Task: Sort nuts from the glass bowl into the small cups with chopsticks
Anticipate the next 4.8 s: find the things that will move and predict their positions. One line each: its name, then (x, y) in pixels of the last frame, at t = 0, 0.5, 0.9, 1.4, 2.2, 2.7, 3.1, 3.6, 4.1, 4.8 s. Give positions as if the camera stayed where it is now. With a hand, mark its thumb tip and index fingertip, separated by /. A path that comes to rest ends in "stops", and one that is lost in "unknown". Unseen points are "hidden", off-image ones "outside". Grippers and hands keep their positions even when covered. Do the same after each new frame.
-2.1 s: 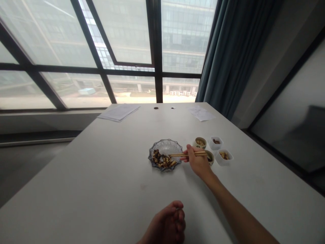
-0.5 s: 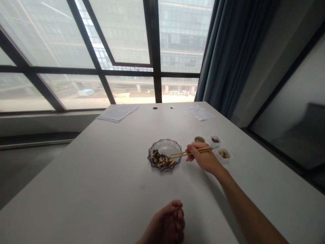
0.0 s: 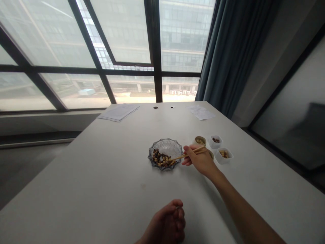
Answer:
pair of wooden chopsticks: (189, 155) (195, 150) (253, 136) (253, 141) (190, 156) (192, 153) (236, 139) (246, 142) (206, 146) (193, 151)
yellowish nut: hidden (173, 152) (218, 140) (224, 151) hidden hidden hidden hidden hidden hidden
yellowish nut: hidden hidden hidden hidden (173, 161) (173, 156) (205, 139) (223, 152) hidden hidden
right hand: (183, 146)/(184, 155) (190, 139)/(188, 149) (248, 124)/(244, 134) (243, 130)/(244, 137) (183, 152)/(184, 159) (186, 143)/(185, 153) (227, 125)/(224, 136) (237, 130)/(239, 139) (198, 137)/(196, 147) (191, 140)/(189, 151)

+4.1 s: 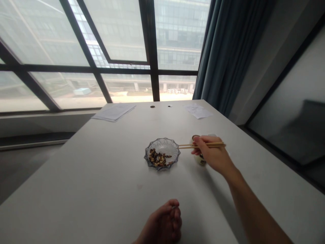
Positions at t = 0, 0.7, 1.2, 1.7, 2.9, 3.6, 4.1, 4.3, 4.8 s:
pair of wooden chopsticks: (202, 146) (189, 150) (237, 133) hidden (186, 153) (205, 142) (236, 138) (230, 141) (212, 140)
small dark nut: hidden (170, 153) (212, 132) hidden hidden hidden hidden hidden hidden
small dark seed: hidden hidden hidden hidden hidden (177, 144) (206, 148) (204, 153) hidden
right hand: (193, 137)/(192, 146) (187, 139)/(185, 150) (237, 121)/(232, 131) unknown

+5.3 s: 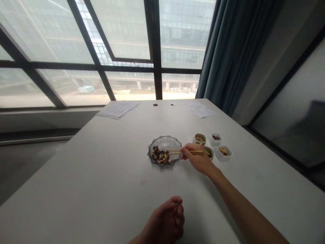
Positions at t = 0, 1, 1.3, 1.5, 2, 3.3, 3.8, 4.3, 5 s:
pair of wooden chopsticks: (186, 152) (221, 136) (237, 131) (241, 132) (236, 131) (187, 153) (189, 152) (258, 134) (249, 133)
small dark nut: hidden (187, 134) (202, 127) (213, 132) hidden hidden hidden hidden hidden
yellowish nut: hidden hidden hidden hidden hidden hidden (169, 155) (216, 136) hidden
right hand: (181, 148)/(181, 155) (217, 124)/(211, 133) (236, 118)/(229, 128) (240, 120)/(235, 129) (233, 121)/(230, 129) (182, 145)/(181, 154) (185, 142)/(183, 151) (250, 121)/(244, 130) (241, 120)/(237, 129)

